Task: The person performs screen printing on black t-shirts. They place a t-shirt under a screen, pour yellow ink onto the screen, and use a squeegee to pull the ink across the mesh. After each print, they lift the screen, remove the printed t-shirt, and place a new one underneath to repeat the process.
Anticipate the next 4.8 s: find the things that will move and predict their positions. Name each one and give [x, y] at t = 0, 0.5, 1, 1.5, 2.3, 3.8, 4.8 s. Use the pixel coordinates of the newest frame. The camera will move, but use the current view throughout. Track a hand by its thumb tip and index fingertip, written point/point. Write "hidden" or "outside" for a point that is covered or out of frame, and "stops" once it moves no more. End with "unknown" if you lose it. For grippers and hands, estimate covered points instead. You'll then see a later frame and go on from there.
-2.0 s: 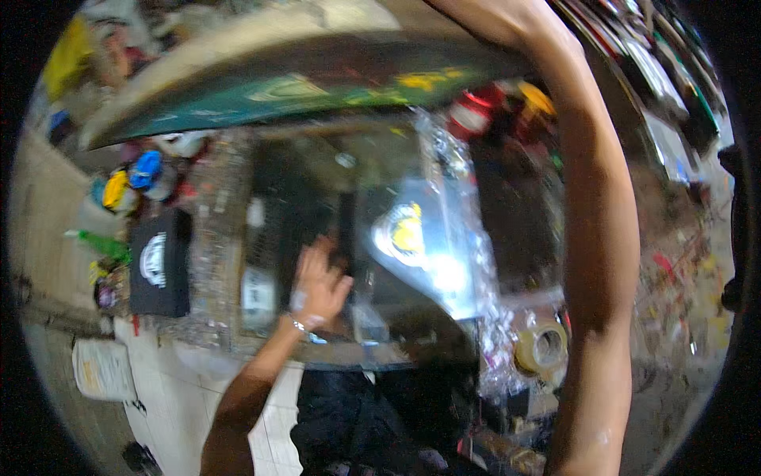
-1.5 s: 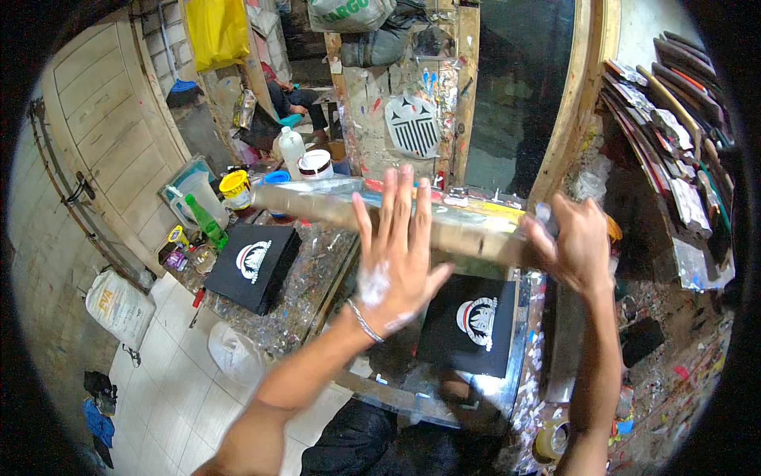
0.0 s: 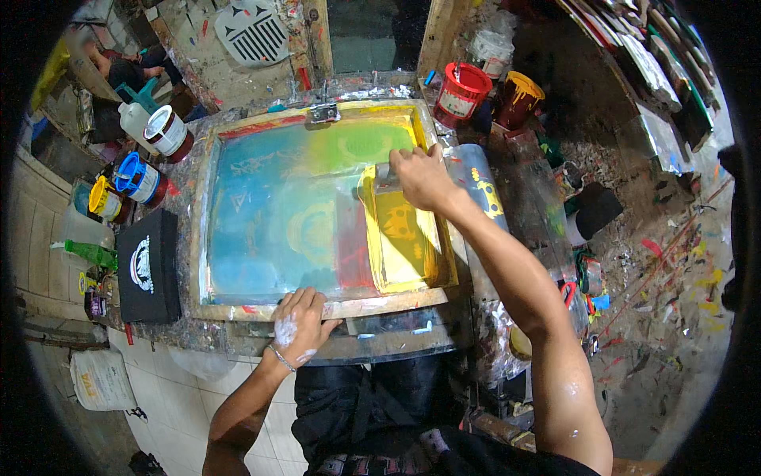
wooden screen printing frame: [321, 214] [323, 212] [322, 199] [330, 96] [263, 87] [273, 71] [260, 71]
small squeegee: [398, 175] [401, 245] [428, 210] hidden hidden hidden hidden
black fabric piece with logo: [383, 290] [383, 290] [383, 290] [389, 235] [297, 296] [120, 288] [120, 288]
left hand: [337, 325]/[322, 306] [336, 322]/[321, 305] [288, 256]/[260, 236] [438, 288]/[433, 267] [259, 295]/[255, 286] [179, 279]/[165, 271] [168, 266]/[164, 264]
right hand: [408, 174]/[401, 162] [415, 249]/[411, 235] [390, 223]/[445, 190] [406, 28]/[472, 54] outside outside outside

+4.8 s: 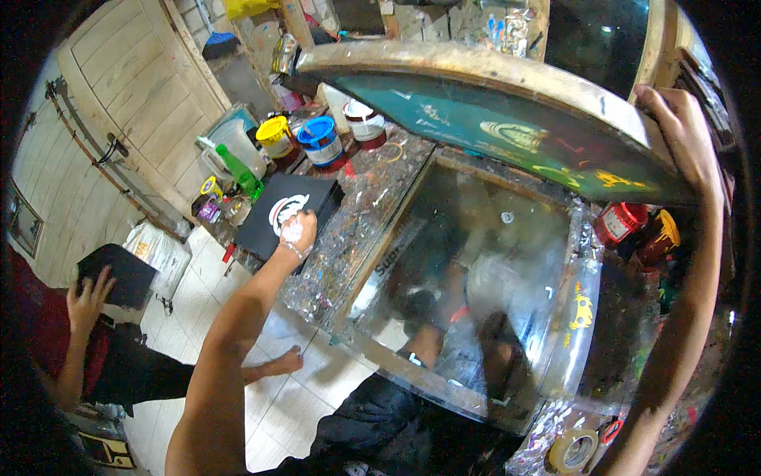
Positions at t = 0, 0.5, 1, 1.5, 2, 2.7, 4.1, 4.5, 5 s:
wooden screen printing frame: [499, 125] [498, 121] [499, 123] [498, 124] [499, 123] [512, 126] stops
black fabric piece with logo: [287, 217] [372, 268] [413, 300] [415, 304] [411, 302] [448, 311] [509, 306] [516, 306] [515, 304]
left hand: [308, 226]/[306, 223] [393, 300]/[390, 295] [444, 341]/[436, 325] [427, 313]/[422, 294] [378, 277]/[361, 261] [398, 290]/[392, 280] [471, 339]/[475, 285] [477, 338]/[478, 284] [481, 336]/[478, 280]

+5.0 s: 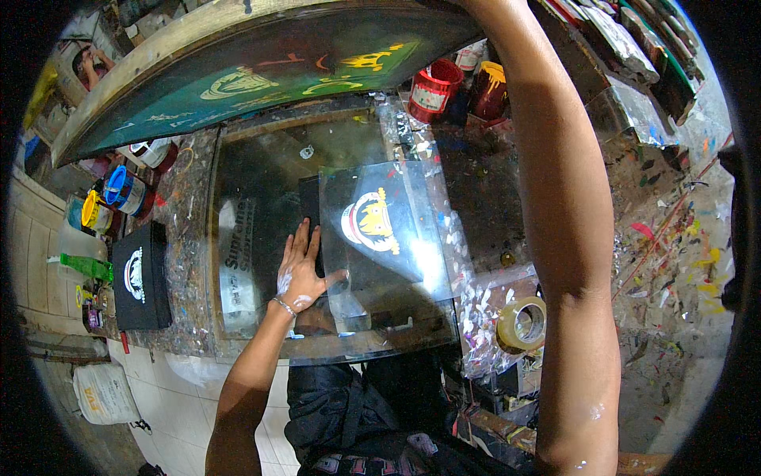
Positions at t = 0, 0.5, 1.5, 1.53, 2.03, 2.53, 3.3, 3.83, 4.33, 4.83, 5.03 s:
wooden screen printing frame: [256, 69] [254, 71] [252, 74] [252, 74] [277, 81] [302, 206] [303, 205] [308, 216] stops
red can of yellow ink: [489, 90] [489, 90] [489, 90] [489, 90] [489, 90] [489, 90] [489, 90] [493, 87] [501, 83] [454, 113] [408, 135]
left hand: [348, 275]/[314, 226] [345, 280]/[309, 227] [342, 279]/[307, 227] [339, 274]/[307, 227] [348, 219]/[298, 159] [315, 315]/[303, 297] [327, 323]/[308, 295] [295, 355]/[286, 342] [303, 347]/[296, 335] [384, 319]/[370, 283] [362, 320]/[346, 290]
right hand: outside outside outside outside outside/[400, 10] [379, 312]/[394, 278] [436, 259]/[443, 228] [474, 99]/[508, 96] [486, 91]/[512, 90] [475, 153]/[485, 94] [449, 172]/[436, 98]

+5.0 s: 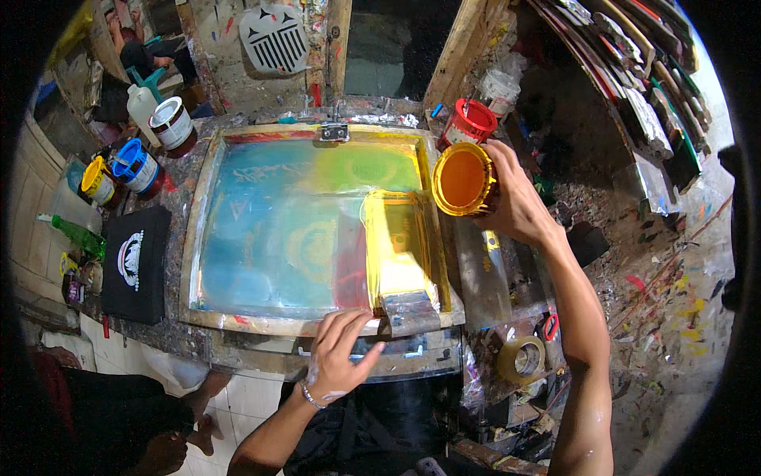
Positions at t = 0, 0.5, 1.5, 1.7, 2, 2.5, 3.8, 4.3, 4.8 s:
red can of yellow ink: [471, 180] [450, 171] [442, 160] [440, 158] [435, 156] [433, 155] [432, 153] [414, 151] [417, 150]
left hand: [380, 344]/[370, 314] [361, 357]/[352, 309] [355, 342]/[354, 319] [355, 341]/[354, 319] unknown
right hand: [480, 214]/[482, 144] [470, 190]/[451, 141] [470, 187]/[439, 141] [468, 183]/[435, 139] [472, 181]/[430, 136] [464, 173]/[426, 137] [460, 179]/[423, 134] [437, 169]/[400, 138] [439, 172]/[401, 135]

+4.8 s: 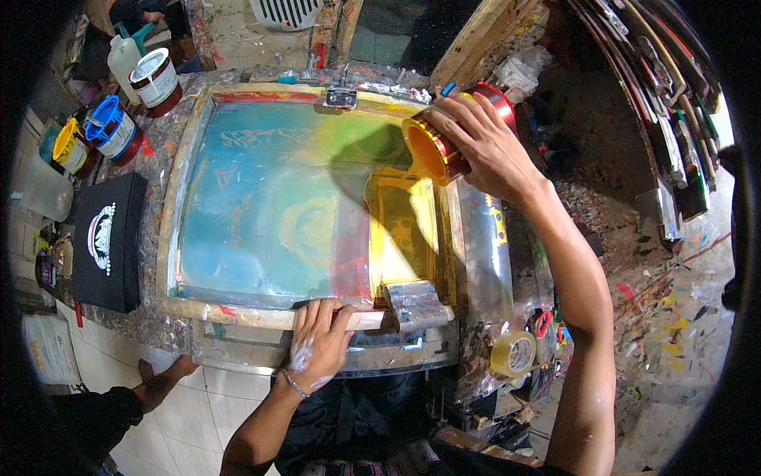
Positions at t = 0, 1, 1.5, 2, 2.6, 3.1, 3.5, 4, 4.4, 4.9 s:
red can of yellow ink: [458, 134] [469, 160] [471, 168] [468, 171] [467, 176] [529, 148] [568, 160] [531, 131] stops
left hand: [350, 333]/[350, 308] [388, 343]/[387, 302] [390, 348]/[387, 308] [407, 354]/[405, 308] [406, 344]/[405, 307] [397, 341]/[396, 306] [390, 349]/[386, 308] [340, 351]/[325, 310] [342, 353]/[331, 311] [352, 348]/[349, 310]
right hand: [458, 157]/[428, 113] [465, 175]/[448, 118] [471, 143]/[459, 148] [483, 140]/[459, 145] [500, 157]/[465, 150] [536, 179]/[543, 143] [552, 161]/[566, 163] [518, 129]/[547, 131] [511, 129]/[544, 132] [520, 140]/[547, 147]

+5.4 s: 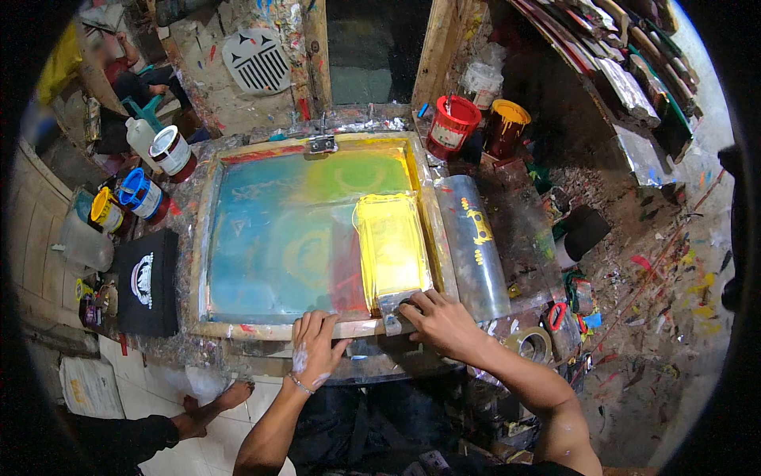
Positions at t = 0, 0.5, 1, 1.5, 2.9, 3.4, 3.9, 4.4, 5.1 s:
small squeegee: [402, 311] [397, 289] [397, 295] [397, 295] [392, 189] [386, 191] [395, 288] [398, 296] [399, 297]
right hand: [413, 336]/[403, 304] [412, 295]/[406, 279] [411, 302]/[406, 287] [412, 304]/[406, 287] [410, 191]/[405, 180] [397, 197]/[391, 184] [407, 288]/[404, 277] [396, 311]/[406, 294] [380, 318]/[409, 295]

